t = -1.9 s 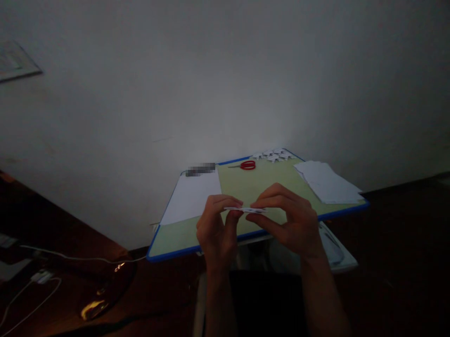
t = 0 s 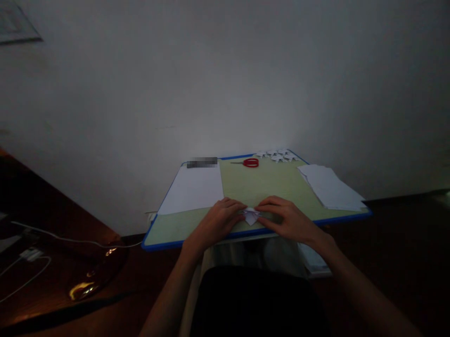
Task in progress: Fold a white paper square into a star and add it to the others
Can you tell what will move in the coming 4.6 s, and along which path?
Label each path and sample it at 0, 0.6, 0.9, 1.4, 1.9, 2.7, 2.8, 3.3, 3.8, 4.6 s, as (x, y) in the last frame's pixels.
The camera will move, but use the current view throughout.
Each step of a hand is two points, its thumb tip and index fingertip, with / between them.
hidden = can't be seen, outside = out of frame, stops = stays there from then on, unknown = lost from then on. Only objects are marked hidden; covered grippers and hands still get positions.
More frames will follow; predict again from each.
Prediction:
right hand: (258, 218)/(253, 213) (258, 214)/(254, 214) (259, 217)/(253, 214) (255, 216)/(255, 215) (258, 212)/(255, 215) (256, 216)/(253, 216) (256, 216)/(253, 215) (260, 211)/(255, 216) (260, 209)/(255, 213) (256, 217)/(261, 207)

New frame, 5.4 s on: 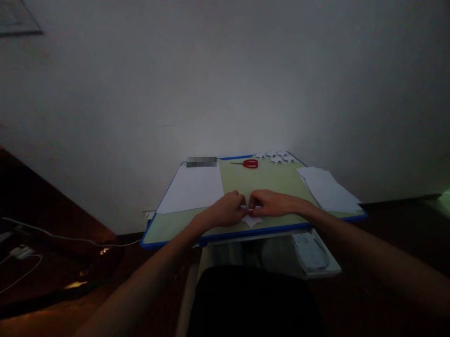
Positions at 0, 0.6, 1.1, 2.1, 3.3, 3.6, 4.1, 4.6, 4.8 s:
folded white paper origami figure: (250, 218) (249, 214) (249, 234) (259, 237) (260, 248) (257, 246) (255, 234) (254, 239) (257, 246)
left hand: (245, 210)/(244, 210) (245, 218)/(245, 215) (248, 240)/(257, 227) (255, 240)/(257, 246) (255, 252)/(264, 245) (259, 254)/(266, 243) (249, 240)/(258, 233) (249, 246)/(257, 235) (254, 254)/(264, 243)
right hand: (251, 214)/(252, 212) (253, 218)/(251, 215) (260, 233)/(261, 234) (264, 235)/(263, 236) (272, 245)/(274, 245) (270, 243)/(273, 247) (268, 239)/(260, 230) (277, 236)/(268, 237) (276, 241)/(267, 238)

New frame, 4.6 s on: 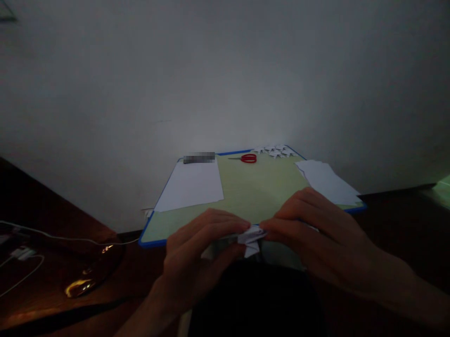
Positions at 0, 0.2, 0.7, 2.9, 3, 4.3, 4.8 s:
folded white paper origami figure: (251, 238) (254, 246) (255, 244) (230, 162) (230, 162) (234, 174) (239, 197)
left hand: (246, 246)/(254, 234) (251, 255)/(261, 244) (254, 247)/(264, 245) unknown
right hand: (275, 234)/(266, 236) (274, 239)/(265, 237) (270, 237)/(261, 236) (237, 163)/(235, 158) (238, 160)/(236, 155) (243, 176)/(243, 175) unknown

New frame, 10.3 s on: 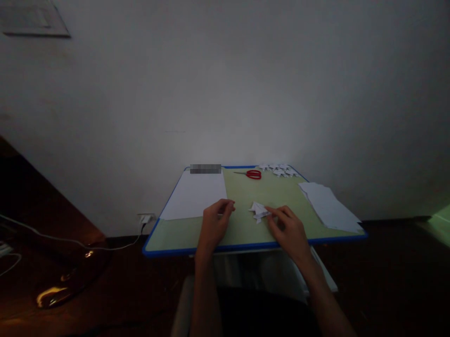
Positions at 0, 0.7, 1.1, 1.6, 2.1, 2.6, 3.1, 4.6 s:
folded white paper origami figure: (258, 212) (259, 211) (260, 207) (255, 204) (254, 204) (256, 192) (250, 195) (239, 195)
left hand: (233, 203)/(236, 206) (237, 207)/(239, 215) stops
right hand: (269, 216)/(264, 208) (264, 225)/(259, 218) (264, 230)/(259, 220) (263, 218)/(261, 207) (261, 217)/(260, 204) (262, 220)/(261, 211) (265, 207)/(260, 200) (252, 202)/(243, 194)

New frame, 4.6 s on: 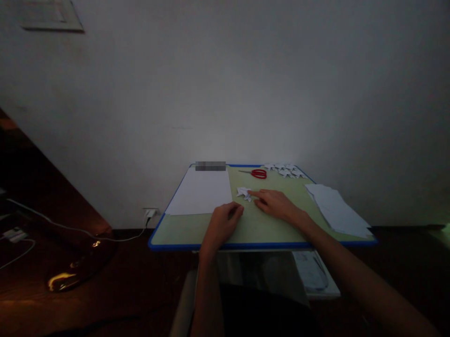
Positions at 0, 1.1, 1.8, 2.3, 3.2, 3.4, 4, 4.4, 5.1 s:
folded white paper origami figure: (244, 194) (235, 187) (249, 190) (249, 191) (245, 185) (244, 185) (241, 174) (240, 172) (241, 183)
right hand: (257, 201)/(248, 192) (244, 189)/(238, 182) (253, 188)/(254, 188) (252, 198)/(250, 196) (252, 195)/(248, 188) (250, 190)/(247, 183) (249, 201)/(251, 194) (247, 185)/(248, 179) (240, 195)/(244, 193)

